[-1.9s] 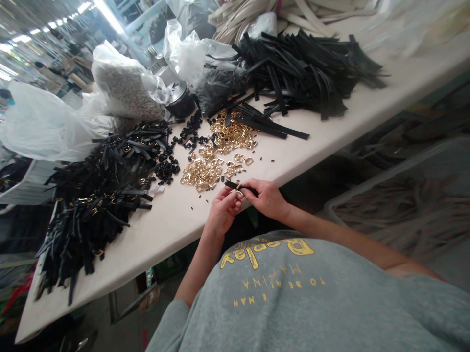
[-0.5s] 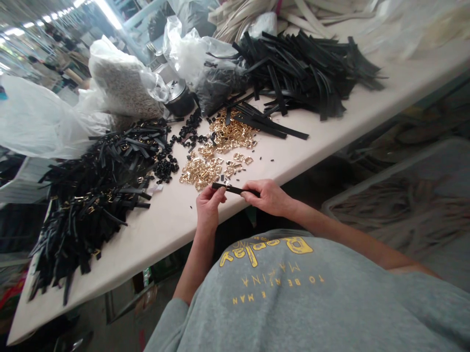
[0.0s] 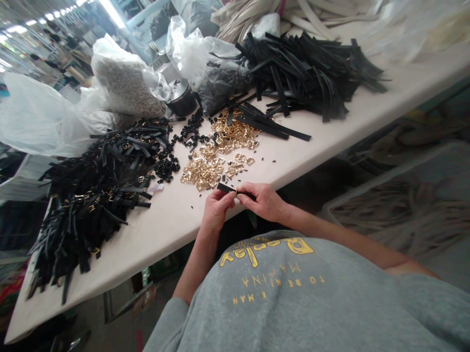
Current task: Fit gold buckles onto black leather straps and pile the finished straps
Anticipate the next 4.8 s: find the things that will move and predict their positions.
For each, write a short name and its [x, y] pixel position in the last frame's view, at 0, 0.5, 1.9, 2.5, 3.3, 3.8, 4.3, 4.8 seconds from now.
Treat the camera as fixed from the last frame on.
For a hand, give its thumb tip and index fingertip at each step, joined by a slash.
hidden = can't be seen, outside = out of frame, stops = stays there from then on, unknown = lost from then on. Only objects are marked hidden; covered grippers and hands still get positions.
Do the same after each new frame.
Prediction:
black leather strap: [236, 193] [235, 196] [242, 197] [238, 200] [230, 174] [227, 160] [209, 176] [211, 177]
gold buckle: [236, 194] [235, 196] [240, 198] [238, 196] [229, 185] [233, 183] [229, 190] [230, 186]
left hand: [235, 192]/[231, 194] [232, 194]/[228, 196] [238, 195]/[237, 183] [238, 199]/[237, 197] [230, 188]/[228, 189] [231, 187]/[230, 188] [227, 187]/[227, 189] [230, 185]/[229, 186]
right hand: [240, 197]/[236, 201] [239, 199]/[241, 203] [241, 194]/[247, 199] [238, 189]/[245, 193] [229, 188]/[226, 185] [232, 183]/[231, 185] [230, 192]/[228, 196] [231, 190]/[230, 193]

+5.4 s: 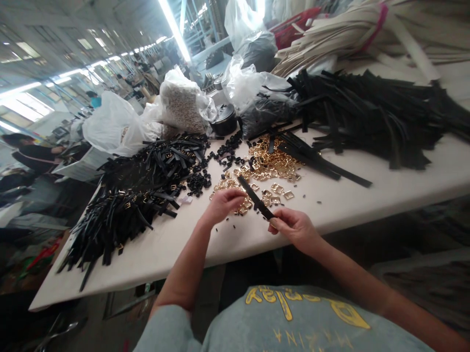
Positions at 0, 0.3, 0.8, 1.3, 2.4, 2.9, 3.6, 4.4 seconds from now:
black leather strap: [257, 200] [255, 202] [255, 201] [253, 199] [253, 201] [253, 207] stops
small black keeper loop: hidden [225, 177] [225, 187] [254, 214] [262, 216] [263, 218] [262, 221] [265, 222]
left hand: [243, 198]/[245, 197] [219, 179]/[225, 176] [228, 188]/[222, 190] [253, 215]/[249, 216] [261, 219]/[256, 212] [264, 225]/[259, 214] [264, 224]/[262, 218] [267, 227]/[264, 220]
right hand: [268, 221]/[271, 228] [268, 221]/[270, 226] [266, 220]/[269, 223] [265, 218]/[266, 222] [268, 222]/[265, 226] [270, 224]/[273, 231] [268, 223]/[280, 233] [267, 224]/[274, 232]

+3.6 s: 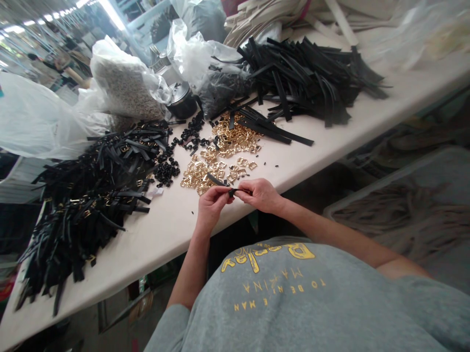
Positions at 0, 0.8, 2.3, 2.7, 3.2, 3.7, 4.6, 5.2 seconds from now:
black leather strap: [222, 185] [222, 184] [225, 179] [223, 177] [224, 180] [228, 177] [215, 179] [213, 172]
small black keeper loop: [231, 193] [233, 193] [232, 190] [232, 188] [238, 190] [236, 185] [227, 187] [227, 184]
left hand: [231, 194]/[230, 190] [234, 196]/[232, 191] [228, 190]/[230, 187] [230, 190]/[227, 186] [237, 190]/[234, 188] [230, 187]/[230, 185] [226, 190]/[225, 191] [226, 188]/[215, 182]
right hand: [236, 193]/[247, 199] [236, 195]/[243, 200] [238, 192]/[235, 191] [236, 189]/[233, 190] [237, 185]/[229, 173] [240, 179]/[232, 170] [231, 192]/[226, 186] [230, 191]/[230, 193]

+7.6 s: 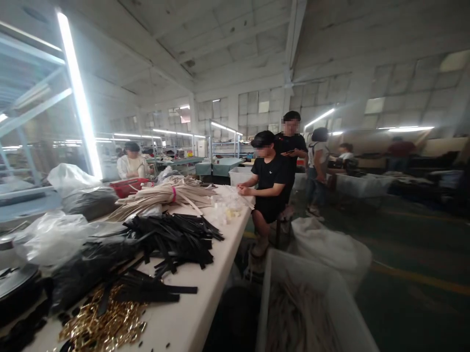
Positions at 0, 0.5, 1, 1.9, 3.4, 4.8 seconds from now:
black leather strap: [173, 289] [173, 289] [173, 289] [173, 289] [166, 294] outside

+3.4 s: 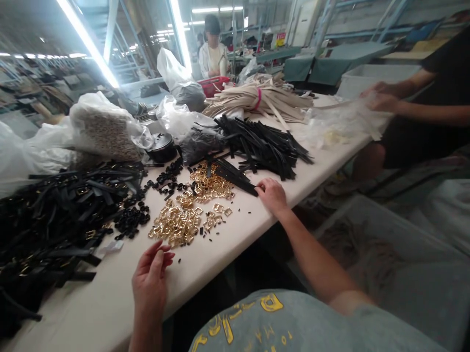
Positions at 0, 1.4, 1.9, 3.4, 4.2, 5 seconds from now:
black leather strap: [250, 186] [205, 260] [211, 259] [210, 266] [210, 266] [202, 261]
left hand: [163, 252]/[160, 244] [191, 258]/[190, 244] [201, 264]/[202, 258] [190, 263]/[190, 246] [189, 262]/[189, 247] [166, 272]/[166, 258]
right hand: [257, 187]/[257, 189] [202, 264]/[200, 260] [209, 260]/[208, 262] [212, 254]/[201, 251] [214, 261]/[202, 250] [226, 249]/[218, 243]

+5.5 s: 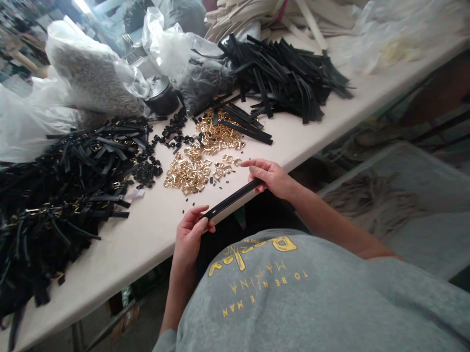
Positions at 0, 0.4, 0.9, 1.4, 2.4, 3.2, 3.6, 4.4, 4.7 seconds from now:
black leather strap: [231, 199] [231, 197] [236, 203] [228, 209] [225, 206] [235, 184] [235, 185] [226, 184] [225, 186]
small black keeper loop: hidden hidden hidden hidden hidden hidden [154, 176] [204, 190] [207, 189]
left hand: [206, 218]/[206, 209] [207, 217]/[204, 212] [209, 219]/[208, 217] [213, 219]/[214, 217] [213, 210]/[205, 198] outside/[198, 303] [156, 179]/[158, 175] [202, 189]/[204, 187] [204, 189]/[207, 188]
right hand: [247, 168]/[240, 166] [249, 169]/[243, 166] [251, 179]/[249, 177] [227, 216]/[220, 207] [223, 209]/[219, 207] [231, 186]/[231, 189] [231, 187]/[231, 189] [221, 186]/[220, 188] [220, 187]/[219, 190]

